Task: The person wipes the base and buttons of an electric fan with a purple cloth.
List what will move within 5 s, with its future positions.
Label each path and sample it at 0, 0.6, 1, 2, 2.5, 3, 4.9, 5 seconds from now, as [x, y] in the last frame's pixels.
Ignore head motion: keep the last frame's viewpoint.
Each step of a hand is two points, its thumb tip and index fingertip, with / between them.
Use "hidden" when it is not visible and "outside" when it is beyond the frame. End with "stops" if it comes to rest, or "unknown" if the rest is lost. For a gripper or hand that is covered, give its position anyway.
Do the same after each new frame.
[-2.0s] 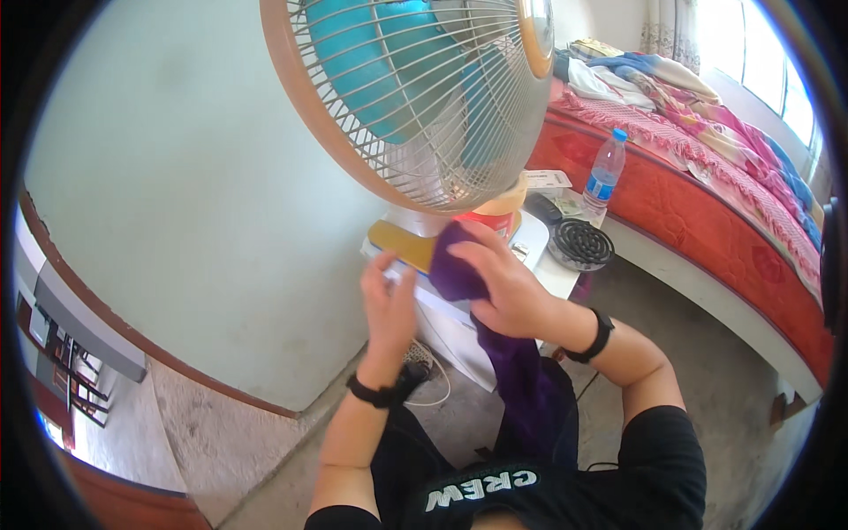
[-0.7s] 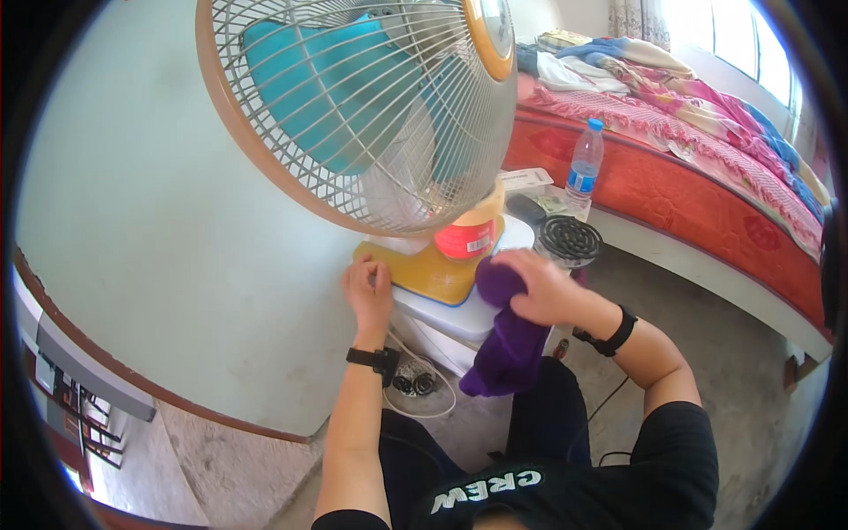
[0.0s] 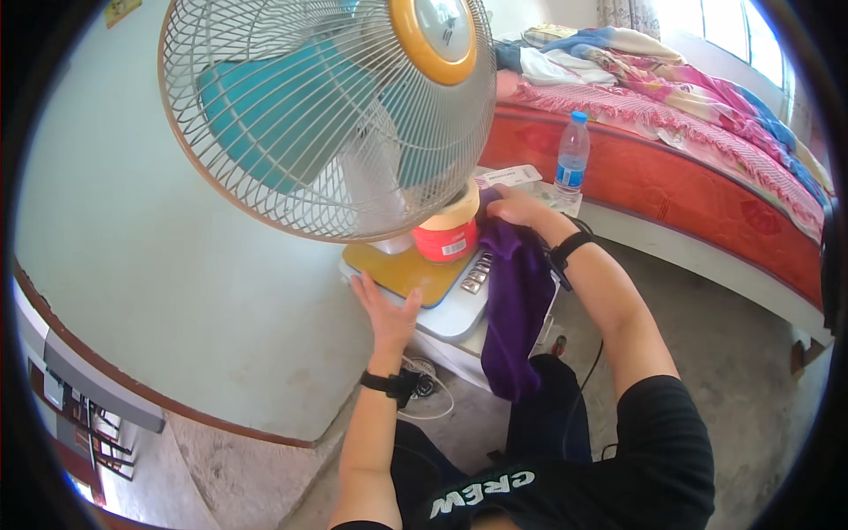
purple cloth: [514, 291] [513, 312] [514, 313] [480, 299] [489, 289] [499, 293] [521, 328] [522, 328]
electric table fan with blue blades: [360, 152] [366, 138] [355, 138] [378, 130] stops
left hand: [417, 290]/[362, 268] [376, 263]/[355, 242] [361, 256]/[347, 244] [422, 355]/[394, 310] [497, 312]/[472, 281] [503, 319]/[487, 285] [502, 317]/[489, 306] [504, 317]/[493, 307]
right hand: [490, 210]/[490, 188] [500, 251]/[507, 222] [514, 263]/[521, 236] [534, 217]/[538, 215] [452, 143]/[451, 144] [442, 198]/[427, 187] [469, 296]/[441, 275] [472, 296]/[444, 270]

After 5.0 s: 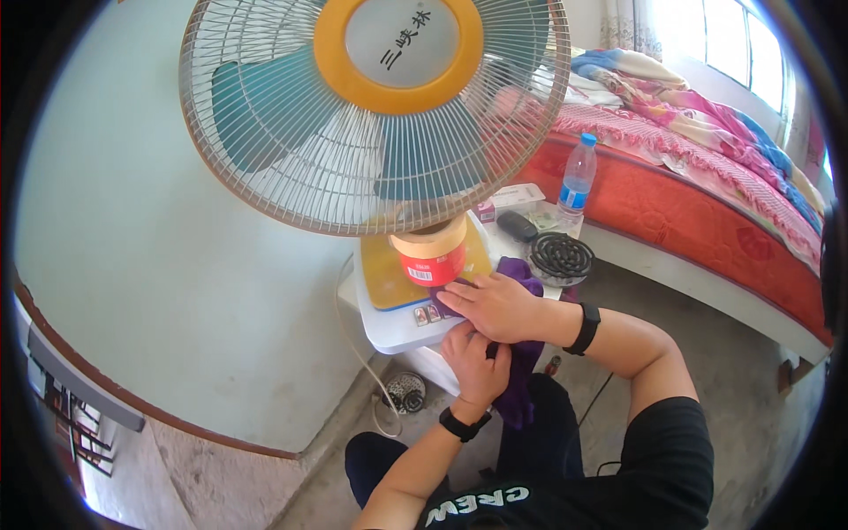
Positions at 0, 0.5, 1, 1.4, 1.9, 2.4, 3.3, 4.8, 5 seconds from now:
purple cloth: [522, 351] [522, 348] [526, 347] [525, 354] [514, 356] [514, 359] [511, 365] [506, 351] [495, 360]
left hand: [503, 339]/[493, 329] [500, 343]/[493, 334] [501, 342]/[493, 335] [500, 346]/[493, 339] [493, 346]/[489, 336] [489, 353]/[486, 336] [486, 355]/[482, 336] [443, 356]/[434, 350] [430, 352]/[423, 346]
right hand: [472, 317]/[445, 290] [480, 293]/[469, 271] [507, 284]/[502, 261] [488, 304]/[470, 292] [461, 301]/[443, 284] [430, 337]/[415, 335] [423, 329]/[416, 323] [530, 264]/[519, 252] [509, 289]/[498, 269]

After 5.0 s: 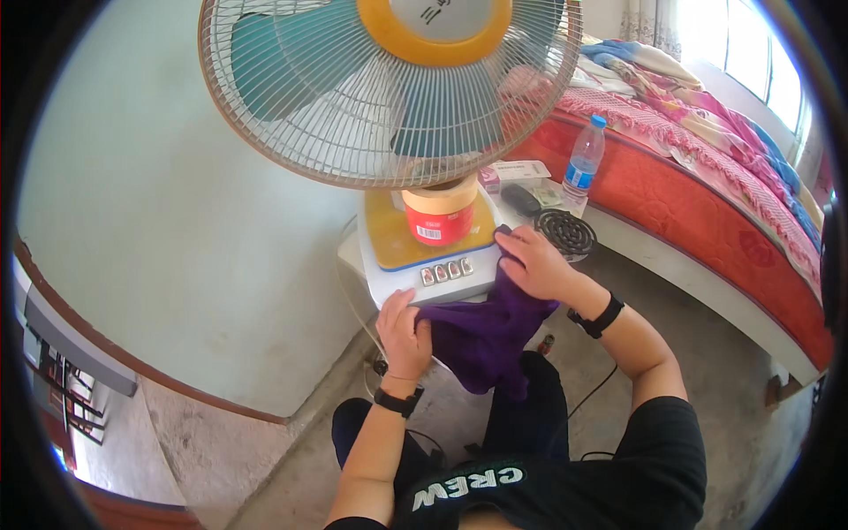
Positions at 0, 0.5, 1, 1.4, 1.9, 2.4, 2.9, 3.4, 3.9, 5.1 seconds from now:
purple cloth: [490, 329] [455, 348] [483, 292] [457, 276] [464, 281] [469, 290] [457, 320] [533, 320] [552, 326] [486, 323]
left hand: [425, 316]/[419, 309] [376, 298]/[380, 288] [395, 272]/[391, 264] [390, 274]/[380, 270] [398, 280]/[385, 277] [396, 277]/[387, 272] [393, 275]/[384, 270] [381, 284]/[385, 287] [490, 275]/[491, 266] [356, 257]/[351, 255]
right hand: [509, 259]/[500, 238] [432, 313]/[418, 308] [519, 204]/[510, 192] [473, 162]/[471, 148] [476, 166]/[467, 159] [492, 195]/[483, 182] [480, 294]/[465, 283] [645, 266]/[644, 235] [672, 298]/[671, 278] [489, 268]/[494, 253]

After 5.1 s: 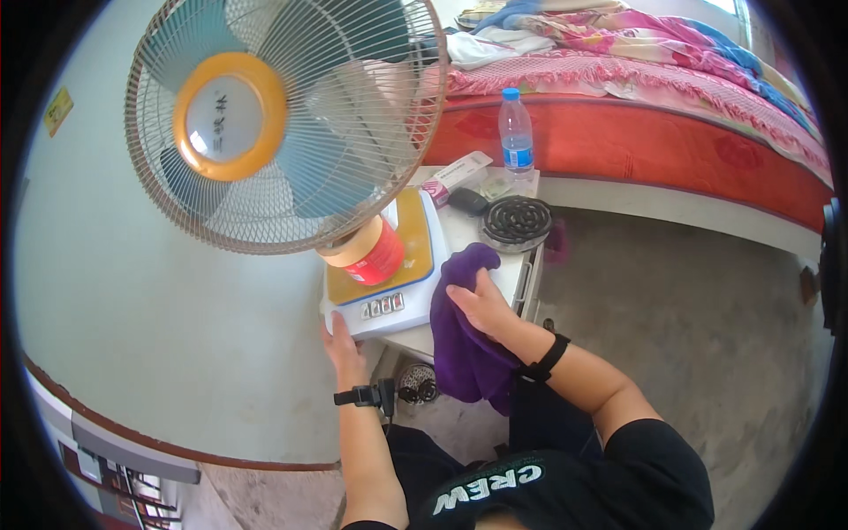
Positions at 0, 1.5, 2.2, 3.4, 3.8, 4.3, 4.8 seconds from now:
purple cloth: [464, 334] [415, 230] [439, 219] [435, 263] [419, 254] [461, 241] [467, 337]
electric table fan with blue blades: [307, 159] [280, 168] [281, 163] [292, 162] [294, 163] [303, 166] [294, 175]
left hand: [334, 308]/[332, 305] [309, 324]/[313, 322] [310, 321]/[315, 319] [315, 320]/[317, 319] [319, 319]/[321, 318] [320, 323]/[325, 318] [322, 336]/[324, 333]
right hand: [447, 282]/[453, 265] [360, 192]/[358, 198] [366, 194]/[359, 183] [387, 230]/[387, 218] [354, 203]/[337, 187] [468, 196]/[453, 183] [427, 321]/[423, 281]

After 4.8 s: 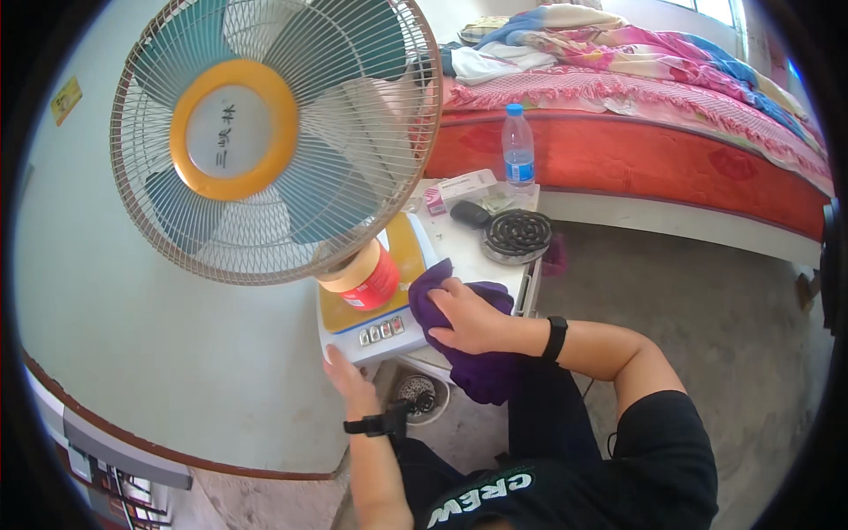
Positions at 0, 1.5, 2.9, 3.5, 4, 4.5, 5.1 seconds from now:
purple cloth: [474, 347] [444, 265] [465, 334] [476, 377] [478, 378] [444, 366] [396, 365]
electric table fan with blue blades: [298, 183] [284, 186] [279, 194] [279, 204] [284, 209] [287, 216] [306, 220]
left hand: [323, 349]/[323, 346] [319, 359]/[326, 350] [328, 346]/[338, 337] [342, 341]/[350, 331] [332, 331]/[338, 321] [330, 331]/[336, 323] [317, 331]/[320, 322]
right hand: [434, 333]/[430, 293] [410, 220]/[410, 209] [447, 296]/[455, 268] [475, 380]/[460, 353] [442, 339]/[434, 312] [413, 316]/[406, 298] [379, 312]/[363, 303]

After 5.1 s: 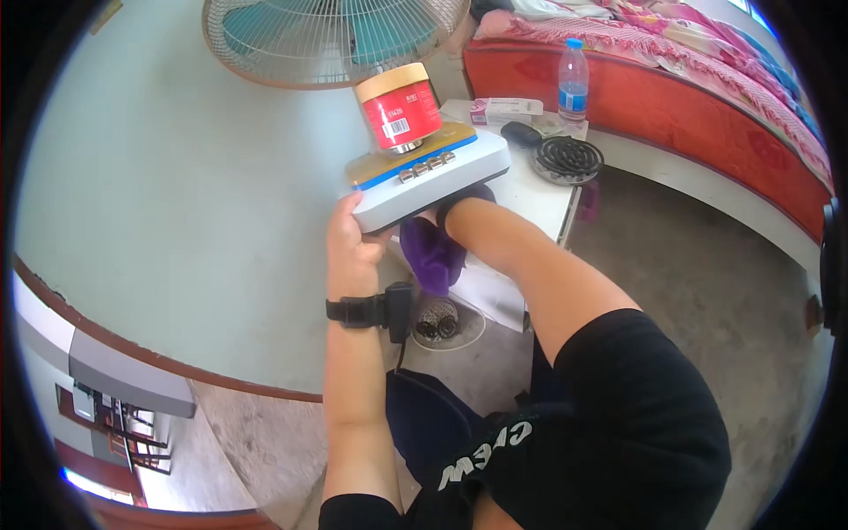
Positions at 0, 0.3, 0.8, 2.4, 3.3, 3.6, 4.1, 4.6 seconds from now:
purple cloth: [432, 252] [418, 250] [511, 267] [514, 247] [698, 196] [754, 187] [725, 140] [547, 247]
electric table fan with blue blades: [368, 66] [369, 52] [361, 48] [347, 40] [342, 72] stops
left hand: [357, 184]/[361, 185] [350, 182]/[357, 181] [351, 196]/[357, 194] [363, 211]/[373, 208] [539, 340]/[541, 322] [548, 346]/[553, 331] [666, 240]/[626, 144] [556, 235]/[562, 188]
right hand: [422, 189]/[407, 182] [403, 199]/[388, 194] [468, 271]/[455, 278] [505, 292]/[512, 270] [746, 112]/[719, 108] unknown

